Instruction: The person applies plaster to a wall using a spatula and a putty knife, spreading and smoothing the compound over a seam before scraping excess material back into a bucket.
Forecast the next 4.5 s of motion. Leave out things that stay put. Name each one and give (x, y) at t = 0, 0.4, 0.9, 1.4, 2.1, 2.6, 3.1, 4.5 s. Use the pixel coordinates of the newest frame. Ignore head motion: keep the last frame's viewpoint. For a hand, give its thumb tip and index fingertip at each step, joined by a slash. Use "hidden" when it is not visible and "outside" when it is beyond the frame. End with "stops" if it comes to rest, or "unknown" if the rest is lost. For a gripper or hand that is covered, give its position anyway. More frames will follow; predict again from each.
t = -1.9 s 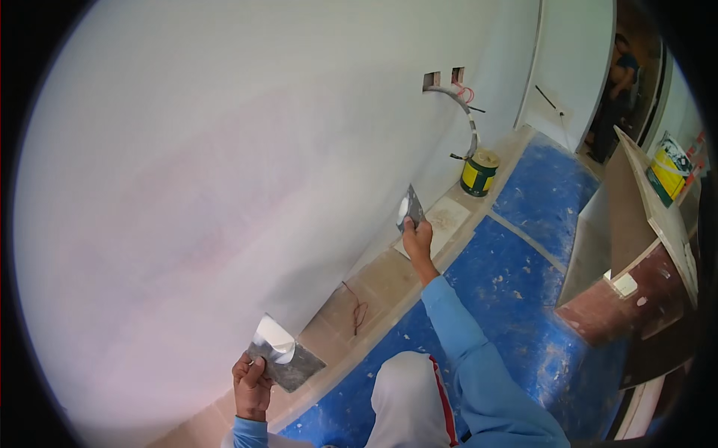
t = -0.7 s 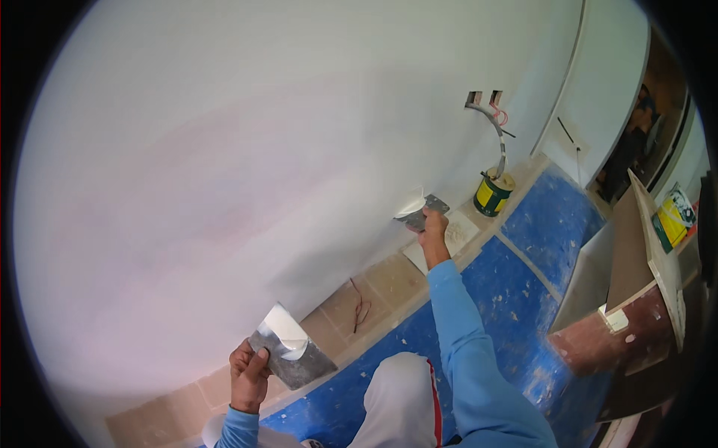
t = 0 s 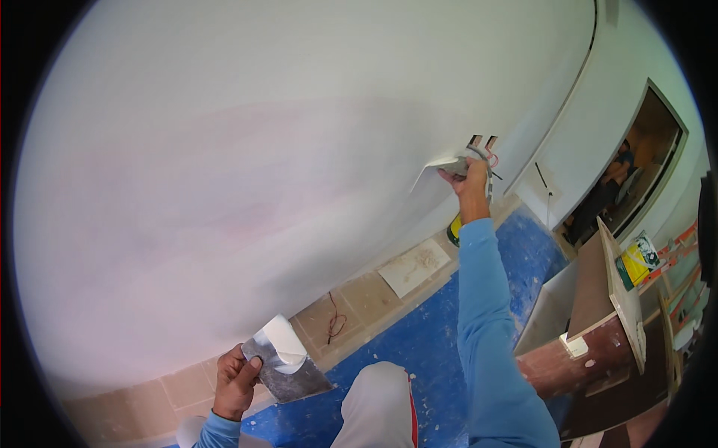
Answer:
square steel scraper blade: (286, 361) (286, 360) (286, 359) (303, 354) (325, 330) (285, 312) (295, 355) (293, 366)
square steel scraper blade: (451, 165) (476, 125) (502, 77) (495, 49) (364, 326) (365, 307) (374, 300) (384, 248)
left hand: (256, 359)/(262, 351) (259, 360)/(265, 349) (260, 358)/(268, 350) (275, 352)/(282, 341) (297, 333)/(301, 320) (271, 330)/(269, 307) (273, 368)/(283, 353) (272, 378)/(279, 366)
right hand: (464, 157)/(456, 153) (492, 113)/(482, 113) (516, 68)/(507, 69) (491, 45)/(489, 47) (369, 337)/(346, 316) (374, 304)/(366, 291) (376, 305)/(373, 293) (383, 244)/(386, 240)

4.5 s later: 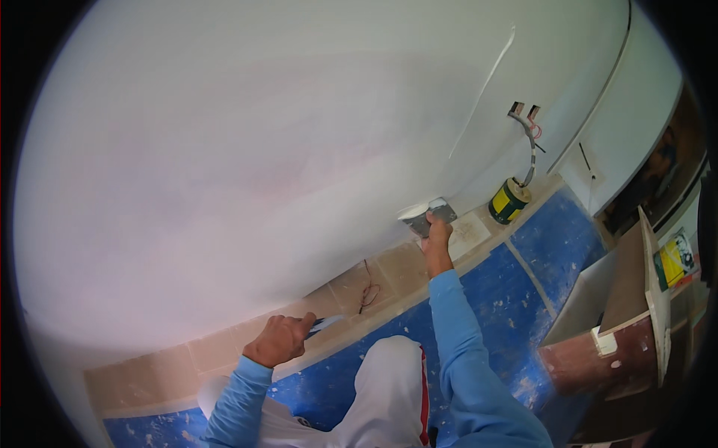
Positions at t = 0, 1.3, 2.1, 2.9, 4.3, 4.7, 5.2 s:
square steel scraper blade: (322, 325) (338, 338) (298, 319) (296, 316) (311, 321) (303, 327) (292, 328)
square steel scraper blade: (427, 216) (532, 37) (406, 246) (397, 255) (472, 128) (502, 61) (490, 4)
left hand: (299, 335)/(308, 323) (317, 355)/(321, 339) (276, 327)/(277, 322) (275, 326)/(275, 321) (288, 340)/(290, 324) (285, 345)/(286, 327) (280, 329)/(285, 319)
right hand: (427, 211)/(430, 208) (540, 22)/(538, 23) (401, 252)/(400, 253) (391, 255)/(392, 249) (474, 115)/(477, 112) (502, 46)/(503, 49) (478, 8)/(481, 4)

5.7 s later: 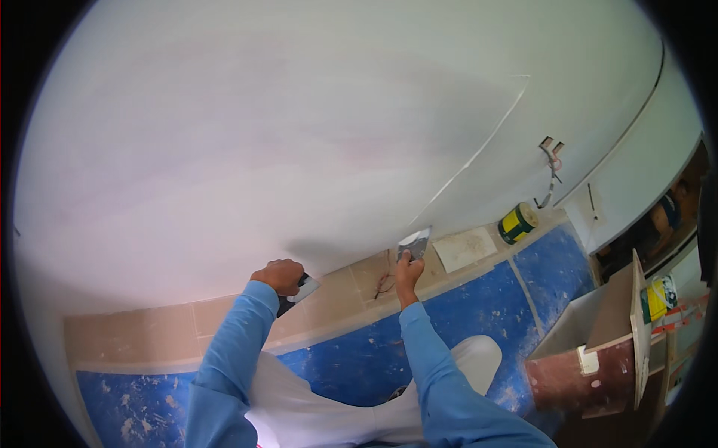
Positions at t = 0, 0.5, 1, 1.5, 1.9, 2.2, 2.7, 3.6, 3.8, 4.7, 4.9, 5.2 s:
square steel scraper blade: (298, 292) (293, 301) (293, 301) (298, 301) (299, 299) (296, 301) (290, 299) (285, 303) (283, 303) (296, 302) stops
square steel scraper blade: (413, 244) (366, 276) (399, 240) (470, 165) (508, 121) (534, 74) (429, 194) (365, 271) (370, 262) (463, 154) (486, 127) (509, 83)
right hand: (399, 248)/(398, 250) (374, 273)/(372, 269) (406, 236)/(408, 231) (477, 157)/(477, 153) (515, 106)/(513, 108) (539, 57)/(539, 60) (427, 197)/(429, 193) (370, 268)/(370, 264) (376, 259)/(376, 255) (465, 142)/(468, 142) (487, 112)/(490, 115) (510, 66)/(513, 71)

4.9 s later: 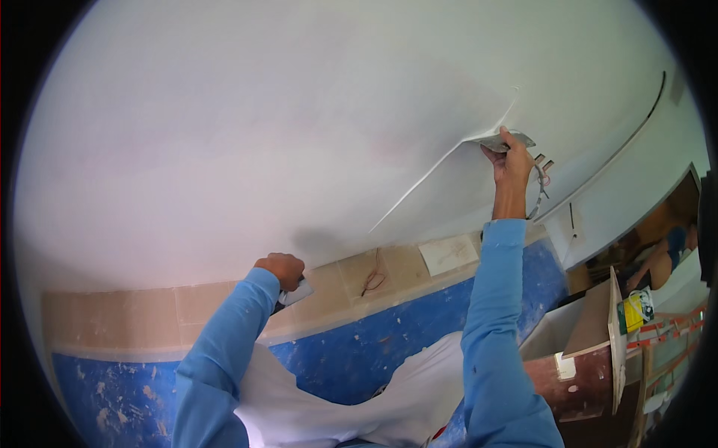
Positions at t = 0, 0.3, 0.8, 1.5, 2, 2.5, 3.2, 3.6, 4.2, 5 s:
square steel scraper blade: (295, 295) (291, 294) (294, 294) (276, 289) (283, 287) (284, 289) (293, 290) (309, 286) (357, 219) (372, 256)
square steel scraper blade: (497, 140) (524, 102) (512, 64) (368, 256) (363, 263) (377, 243) (476, 144) (528, 76) (427, 209) (410, 263)
left hand: (288, 286)/(291, 277) (285, 286)/(288, 277) (287, 286)/(289, 277) (265, 282)/(268, 275) (274, 280)/(278, 273) (279, 281)/(283, 273) (286, 281)/(291, 274) (302, 277)/(307, 271) (322, 224)/(330, 222) (344, 273)/(371, 251)
right hand: (500, 126)/(501, 129) (528, 88)/(528, 92) (498, 62)/(501, 58) (349, 251)/(355, 249) (363, 262)/(360, 258) (375, 240)/(376, 235) (482, 129)/(483, 129) (529, 56)/(527, 61) (423, 219)/(420, 190) (420, 268)/(412, 250)

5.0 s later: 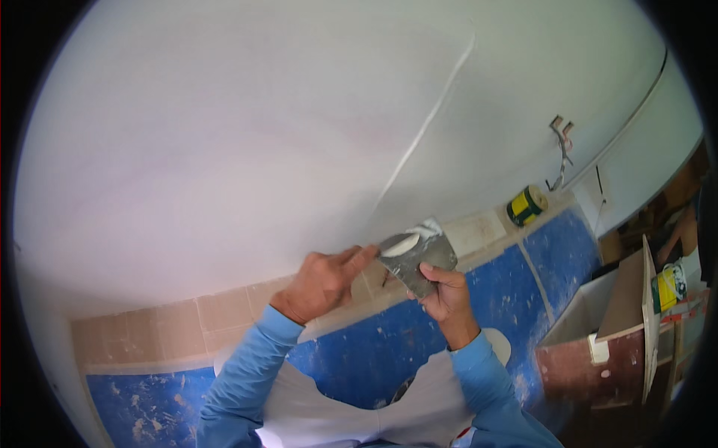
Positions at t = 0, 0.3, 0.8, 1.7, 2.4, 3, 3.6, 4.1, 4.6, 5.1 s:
square steel scraper blade: (372, 253) (425, 259) (681, 211) (691, 228) (679, 269) (676, 281) (676, 287) (677, 286) (673, 296) (673, 296)
square steel scraper blade: (417, 256) (507, 226) (703, 217) (693, 273) (691, 277) hidden hidden hidden hidden hidden
left hand: (345, 273)/(370, 249) (394, 256)/(399, 246) (675, 185)/(666, 185) (687, 213)/(684, 218) (677, 251)/(673, 256) (674, 270)/(671, 273) (674, 277)/(672, 280) (676, 278)/(673, 279) (669, 286)/(668, 284) (670, 283)/(669, 286)
right hand: (428, 262)/(419, 242) (508, 248)/(504, 216) unknown

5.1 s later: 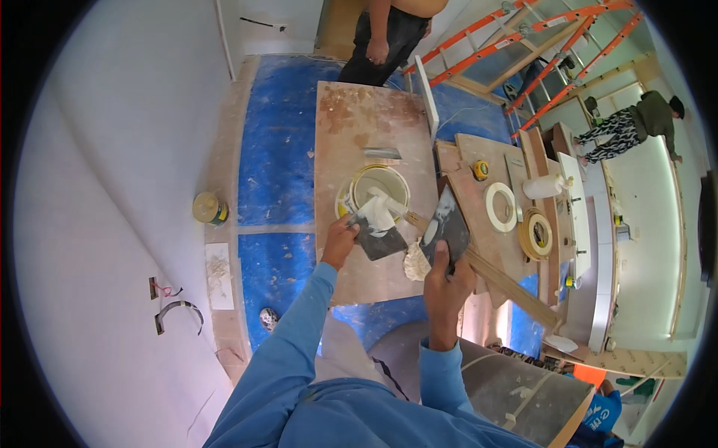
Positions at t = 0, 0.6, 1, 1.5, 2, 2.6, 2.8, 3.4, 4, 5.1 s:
square steel scraper blade: (378, 230) (364, 184) (362, 210) (225, 346) outside outside outside outside outside (254, 443)
square steel scraper blade: (445, 228) (431, 251) (402, 280) (273, 305) outside outside outside outside outside (263, 425)
long wooden stirring stick: (469, 258) (461, 207) (461, 207) (461, 207) (461, 207) hidden hidden hidden hidden hidden
left hand: (357, 226)/(362, 219) (332, 197)/(348, 185) (336, 224)/(346, 212) (222, 369)/(215, 371) outside outside outside outside outside outside/(250, 446)
right hand: (442, 242)/(446, 236) (438, 257)/(432, 269) (407, 286)/(404, 286) (288, 327)/(273, 300) outside unknown

